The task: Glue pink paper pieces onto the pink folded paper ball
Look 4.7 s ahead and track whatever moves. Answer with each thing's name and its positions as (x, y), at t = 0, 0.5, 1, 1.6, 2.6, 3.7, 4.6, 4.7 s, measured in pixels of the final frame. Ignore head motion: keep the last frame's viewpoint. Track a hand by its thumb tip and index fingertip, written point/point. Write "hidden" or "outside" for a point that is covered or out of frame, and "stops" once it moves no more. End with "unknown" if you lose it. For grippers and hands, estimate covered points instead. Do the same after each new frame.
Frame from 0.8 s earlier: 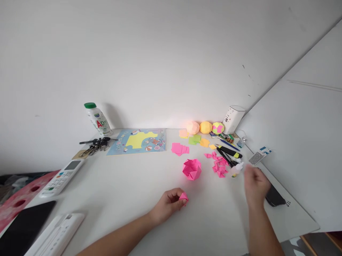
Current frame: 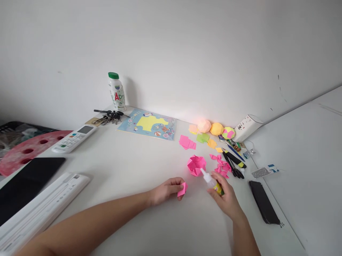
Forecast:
glue bottle with yellow label: (213, 183) (210, 188) (209, 192) (206, 190) (205, 188) (204, 188) stops
left hand: (186, 186)/(180, 193) (185, 183)/(180, 191) (185, 182)/(179, 192) (185, 187)/(180, 195) (186, 190)/(179, 199) (184, 182)/(175, 190) (182, 180)/(174, 189) (182, 179)/(174, 189)
right hand: (210, 188)/(211, 174) (208, 194)/(209, 185) (207, 194)/(213, 190) (207, 183)/(210, 184) (206, 177)/(207, 184) (204, 192)/(201, 183) (202, 195)/(200, 189) (203, 196)/(200, 191)

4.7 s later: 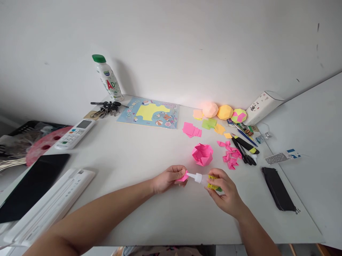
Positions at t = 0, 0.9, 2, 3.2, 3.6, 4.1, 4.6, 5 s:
small folded pink paper piece: (183, 177) (184, 177) (183, 178) (184, 177) (187, 179) (189, 181) (190, 177) (190, 175)
glue bottle with yellow label: (209, 181) (209, 182) (208, 184) (208, 182) (247, 170) (247, 165) (250, 168) (255, 171)
left hand: (187, 171)/(179, 180) (188, 172)/(183, 179) (188, 175)/(184, 180) (187, 174)/(180, 180) (189, 179)/(185, 184) (192, 184)/(188, 184) (193, 180)/(188, 183) (193, 178)/(193, 182)
right hand: (211, 187)/(207, 183) (209, 188)/(205, 177) (209, 185)/(204, 182) (209, 183)/(202, 189) (238, 171)/(252, 162) (243, 160)/(252, 157) (241, 161)/(263, 158) (231, 172)/(231, 167)

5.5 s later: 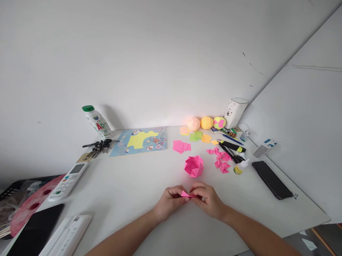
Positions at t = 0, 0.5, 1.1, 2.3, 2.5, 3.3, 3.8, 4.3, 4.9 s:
pink folded paper ball: (194, 166) (194, 166) (194, 166) (184, 187) (184, 186) (188, 181) (189, 183) (189, 184) (189, 186)
small folded pink paper piece: (187, 195) (207, 165) (205, 165) (203, 188) (202, 183) (198, 187) (193, 193) (192, 193) (189, 192)
left hand: (189, 198)/(188, 201) (177, 174)/(179, 165) (173, 173)/(177, 167) (181, 201)/(185, 173) (181, 204)/(183, 170) (190, 206)/(182, 172) (181, 191)/(181, 174) (179, 193)/(183, 176) (179, 191)/(184, 178)
right hand: (191, 197)/(192, 202) (211, 165)/(211, 171) (210, 165)/(207, 171) (210, 188)/(204, 192) (208, 181)/(203, 188) (204, 184)/(200, 191) (198, 190)/(193, 196) (197, 193)/(196, 197) (193, 194)/(192, 195)

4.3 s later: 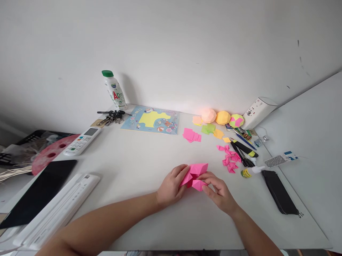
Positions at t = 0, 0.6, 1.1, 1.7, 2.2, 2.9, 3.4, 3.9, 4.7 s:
pink folded paper ball: (194, 175) (193, 176) (193, 176) (194, 176) (194, 177) (197, 178) (197, 177) (198, 178) (191, 184)
small folded pink paper piece: (198, 185) (194, 183) (193, 182) (193, 182) (194, 182) (196, 182) (196, 183) (196, 184) (192, 189)
left hand: (184, 181)/(192, 166) (184, 179)/(192, 168) (184, 181)/(191, 166) (185, 182)/(192, 169) (185, 183)/(192, 169) (186, 185)/(192, 169) (186, 185)/(193, 169) (185, 184)/(193, 170) (183, 183)/(189, 177)
right hand: (204, 186)/(201, 189) (197, 186)/(196, 186) (197, 186)/(196, 189) (197, 185)/(195, 189) (197, 184)/(196, 187) (199, 181)/(201, 188) (200, 180)/(200, 186) (200, 180)/(202, 188) (198, 187)/(193, 189)

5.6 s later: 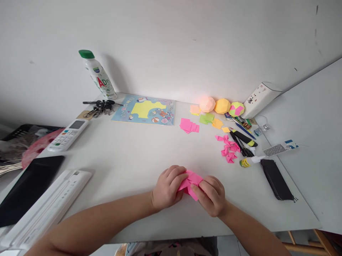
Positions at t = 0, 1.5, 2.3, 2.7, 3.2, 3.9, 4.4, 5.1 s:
small folded pink paper piece: (193, 191) (194, 192) (195, 192) (196, 192) (197, 192) (196, 188) (199, 181) (200, 177)
left hand: (183, 182)/(190, 177) (185, 184)/(190, 178) (183, 184)/(190, 179) (184, 185)/(192, 175) (185, 185)/(188, 182) (184, 182)/(188, 180) (183, 181)/(188, 179) (185, 174)/(188, 172)
right hand: (200, 188)/(192, 188) (201, 191)/(193, 190) (198, 185)/(194, 186) (201, 184)/(194, 183) (199, 183)/(195, 182) (199, 182)/(194, 183) (204, 181)/(196, 178) (200, 176)/(195, 178)

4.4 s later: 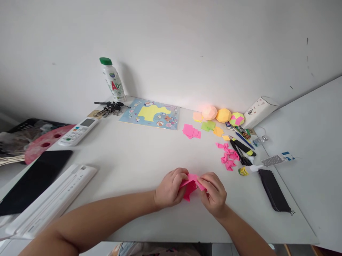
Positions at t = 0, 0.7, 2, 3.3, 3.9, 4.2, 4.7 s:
right hand: (203, 185)/(197, 181) (200, 180)/(195, 182) (198, 180)/(196, 182) (200, 180)/(195, 180) stops

